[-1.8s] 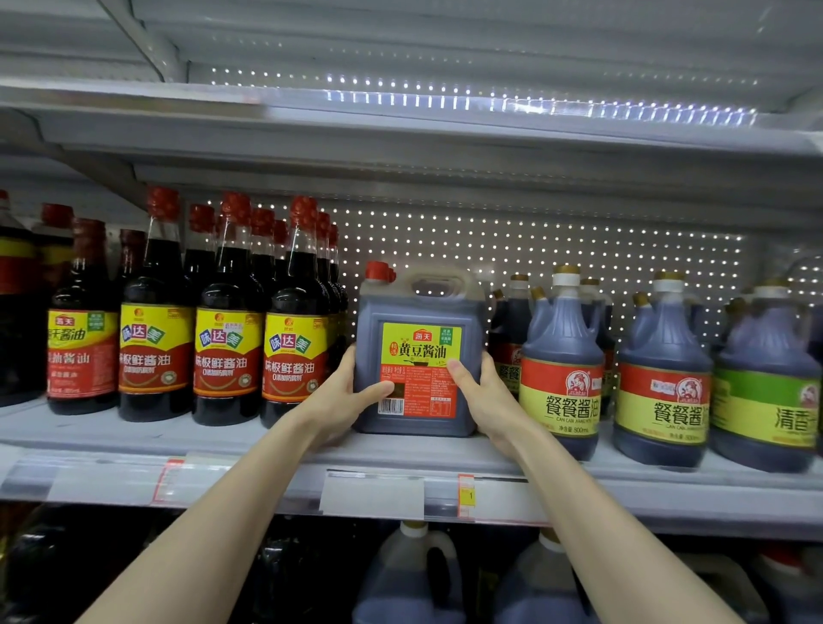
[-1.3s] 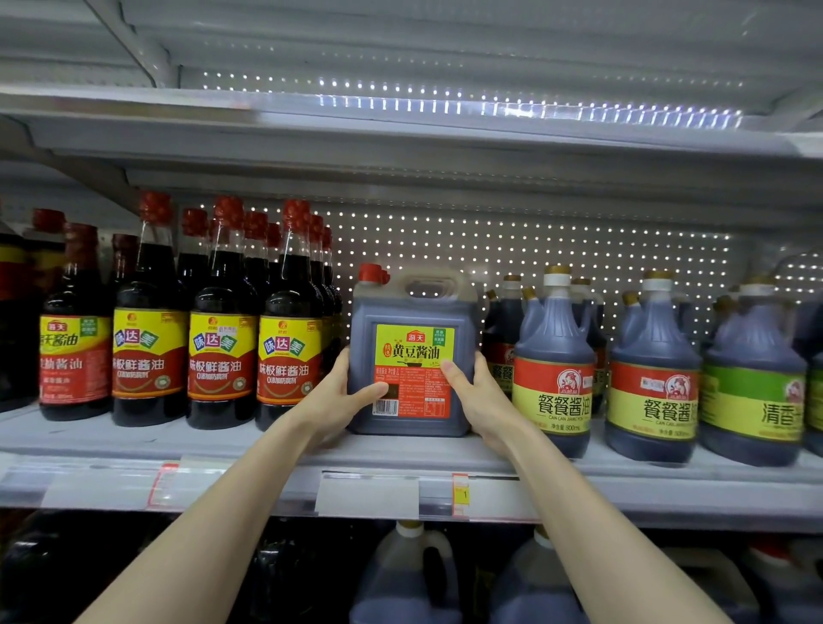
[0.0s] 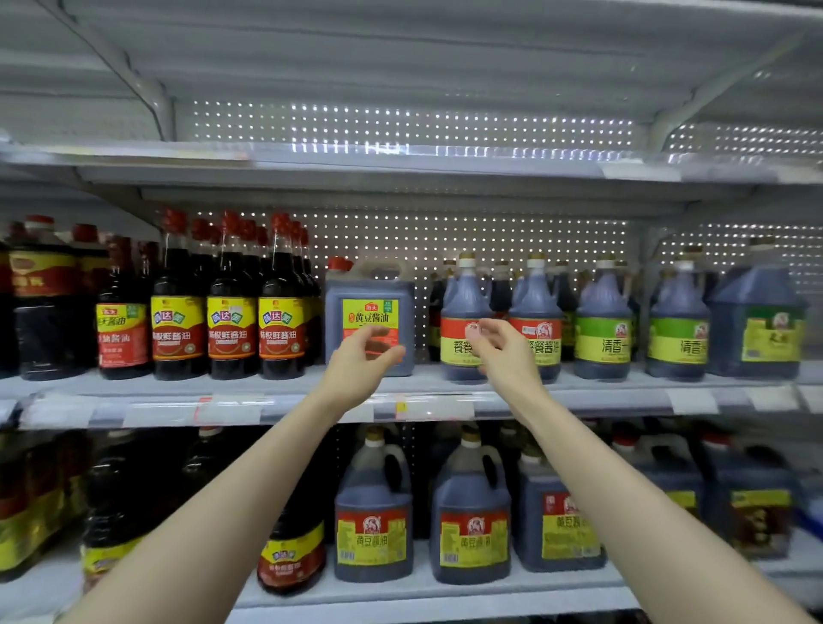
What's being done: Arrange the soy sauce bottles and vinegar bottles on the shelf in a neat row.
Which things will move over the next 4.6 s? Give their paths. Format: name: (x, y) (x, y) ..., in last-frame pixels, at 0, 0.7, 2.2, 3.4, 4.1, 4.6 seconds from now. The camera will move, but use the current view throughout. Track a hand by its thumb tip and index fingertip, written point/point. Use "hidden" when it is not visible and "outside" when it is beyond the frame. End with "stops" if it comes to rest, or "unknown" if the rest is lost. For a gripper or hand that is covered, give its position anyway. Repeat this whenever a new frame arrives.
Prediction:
left hand: (404, 343)/(393, 327) (475, 339)/(453, 321) (465, 331)/(450, 311) (458, 328)/(442, 312) stops
right hand: (466, 326)/(474, 318) (518, 329)/(524, 317) (481, 319)/(488, 301) (472, 318)/(479, 304) (472, 320)/(474, 311) (475, 320)/(477, 310)

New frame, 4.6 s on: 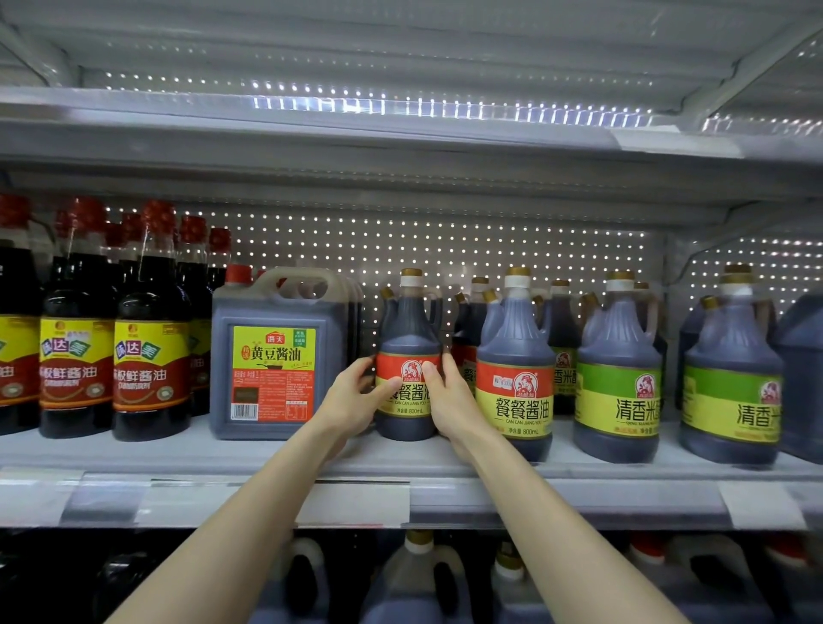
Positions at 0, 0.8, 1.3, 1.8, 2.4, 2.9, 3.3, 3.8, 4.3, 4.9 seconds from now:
small soy sauce bottle with red-yellow label: (516, 369) (516, 369) (516, 369) (516, 369) (516, 369) (523, 371) (514, 368) (502, 363) stops
left hand: (399, 376)/(387, 354) (398, 373)/(383, 352) (398, 376)/(384, 356) (407, 381)/(392, 362) (508, 414)/(467, 382) (526, 418)/(477, 365) (521, 415)/(481, 365) (510, 406)/(478, 365) (505, 402)/(475, 363) (503, 398)/(469, 359)
right hand: (426, 359)/(433, 344) (427, 357)/(433, 342) (423, 358)/(433, 343) (457, 352)/(465, 335) (557, 388)/(564, 364) (541, 374)/(544, 344) (527, 368)/(536, 338) (509, 363)/(516, 341) (505, 362)/(511, 344) (509, 361)/(505, 351)

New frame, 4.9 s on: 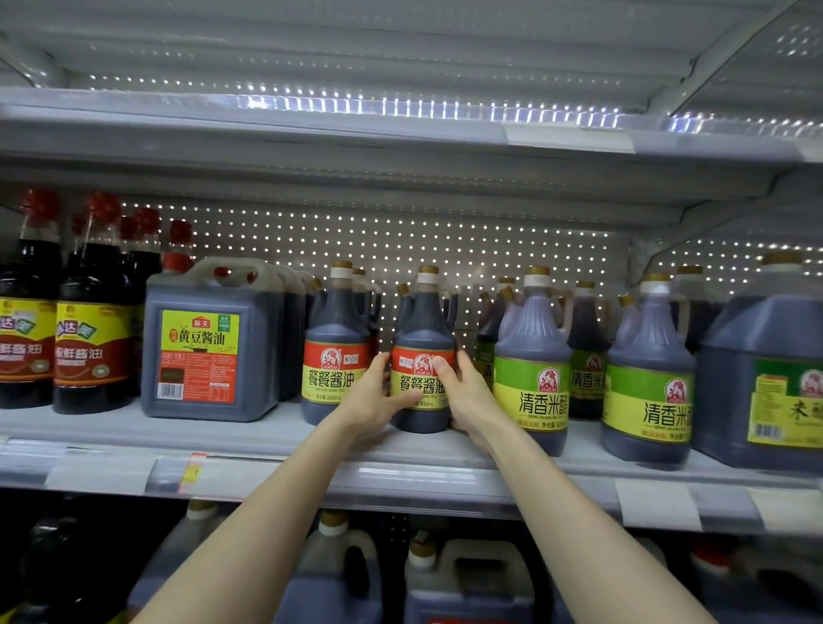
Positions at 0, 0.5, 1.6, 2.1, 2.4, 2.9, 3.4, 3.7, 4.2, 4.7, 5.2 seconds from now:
left hand: (420, 389)/(397, 351) (419, 388)/(404, 358) (420, 389)/(402, 359) (427, 366)/(405, 345) (508, 392)/(477, 359) (540, 409)/(500, 366) (538, 407)/(508, 367) (534, 403)/(504, 363) (530, 401)/(499, 361) (530, 400)/(502, 361) (527, 399)/(504, 365)
right hand: (434, 354)/(438, 345) (429, 353)/(437, 346) (435, 353)/(441, 344) (466, 349)/(478, 329) (568, 362)/(566, 350) (576, 381)/(581, 356) (548, 369)/(551, 341) (540, 367)/(543, 342) (538, 365)/(547, 344) (539, 366)/(548, 347) (533, 363)/(544, 348)

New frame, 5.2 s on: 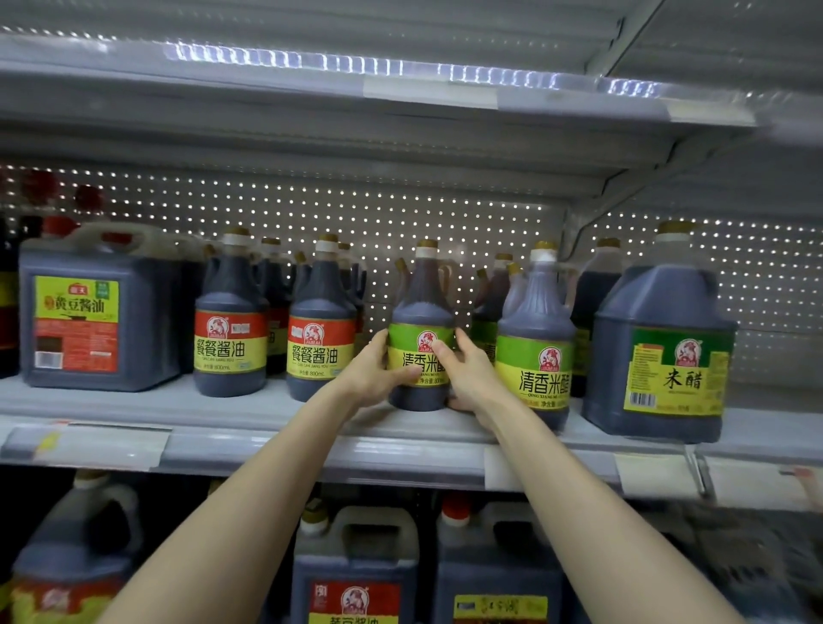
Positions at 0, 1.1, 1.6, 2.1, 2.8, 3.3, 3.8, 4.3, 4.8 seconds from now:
left hand: (419, 368)/(406, 335) (422, 367)/(400, 334) (422, 372)/(399, 331) (421, 370)/(397, 329) (421, 370)/(400, 330) (416, 372)/(399, 332) (447, 350)/(424, 325) (536, 380)/(493, 337) (537, 394)/(513, 349)
right hand: (429, 332)/(451, 319) (433, 332)/(447, 327) (435, 333)/(443, 329) (434, 333)/(443, 329) (432, 334)/(443, 330) (434, 334)/(452, 326) (497, 326)/(495, 314) (571, 349)/(578, 324) (551, 346)/(560, 320)

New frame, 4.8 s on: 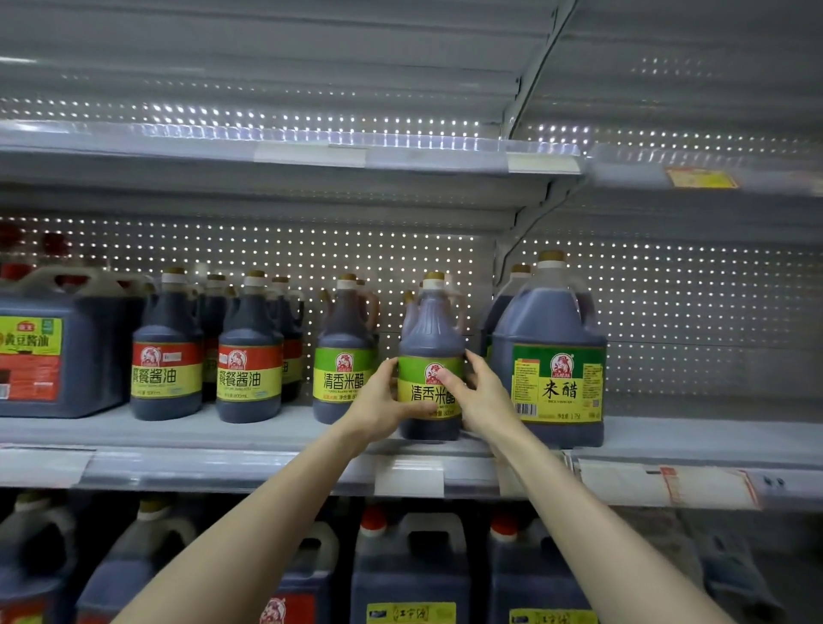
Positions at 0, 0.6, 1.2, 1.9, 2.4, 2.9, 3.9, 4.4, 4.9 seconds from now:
left hand: (431, 408)/(414, 368) (435, 400)/(411, 362) (433, 395)/(416, 365) (429, 397)/(413, 371) (430, 393)/(412, 373) (428, 391)/(414, 373) (429, 390)/(415, 368) (427, 387)/(407, 365) (494, 399)/(466, 372)
right hand: (439, 364)/(458, 341) (435, 361)/(449, 344) (430, 361)/(447, 350) (431, 359)/(445, 355) (440, 360)/(440, 360) (438, 360)/(444, 359) (433, 353)/(450, 351) (471, 360)/(484, 350) (561, 381)/(573, 370)

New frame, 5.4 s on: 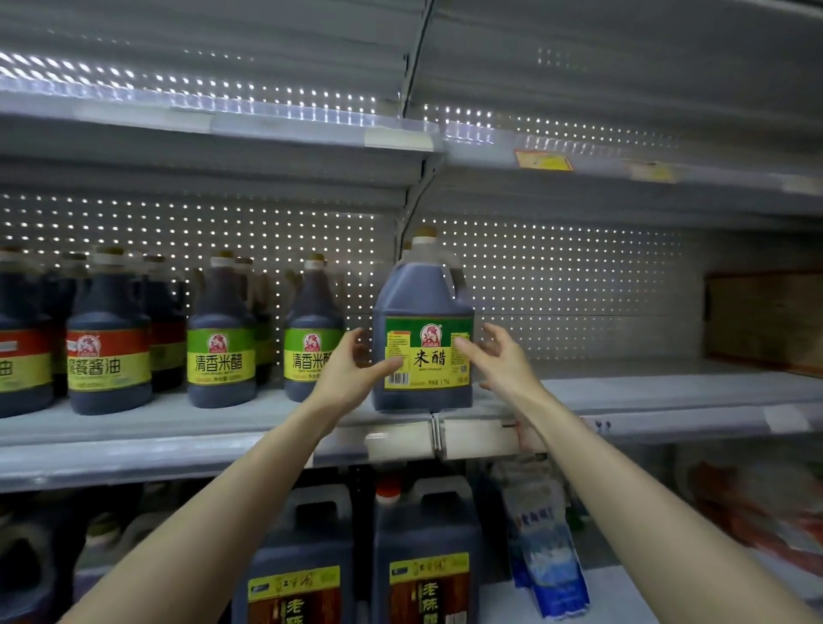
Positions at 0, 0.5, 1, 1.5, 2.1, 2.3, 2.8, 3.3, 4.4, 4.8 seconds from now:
left hand: (403, 356)/(364, 324) (416, 353)/(398, 326) (411, 350)/(399, 332) (407, 348)/(397, 332) (408, 347)/(398, 336) (408, 346)/(399, 337) (411, 345)/(399, 336) (408, 345)/(399, 337) (407, 358)/(397, 346) (407, 358)/(398, 345)
right hand: (456, 336)/(482, 316) (443, 335)/(447, 325) (437, 335)/(439, 326) (434, 332)/(436, 326) (434, 333)/(435, 330) (433, 332)/(435, 329) (435, 332)/(435, 331) (436, 331)/(437, 330) (435, 336)/(436, 336) (437, 338)/(437, 337)

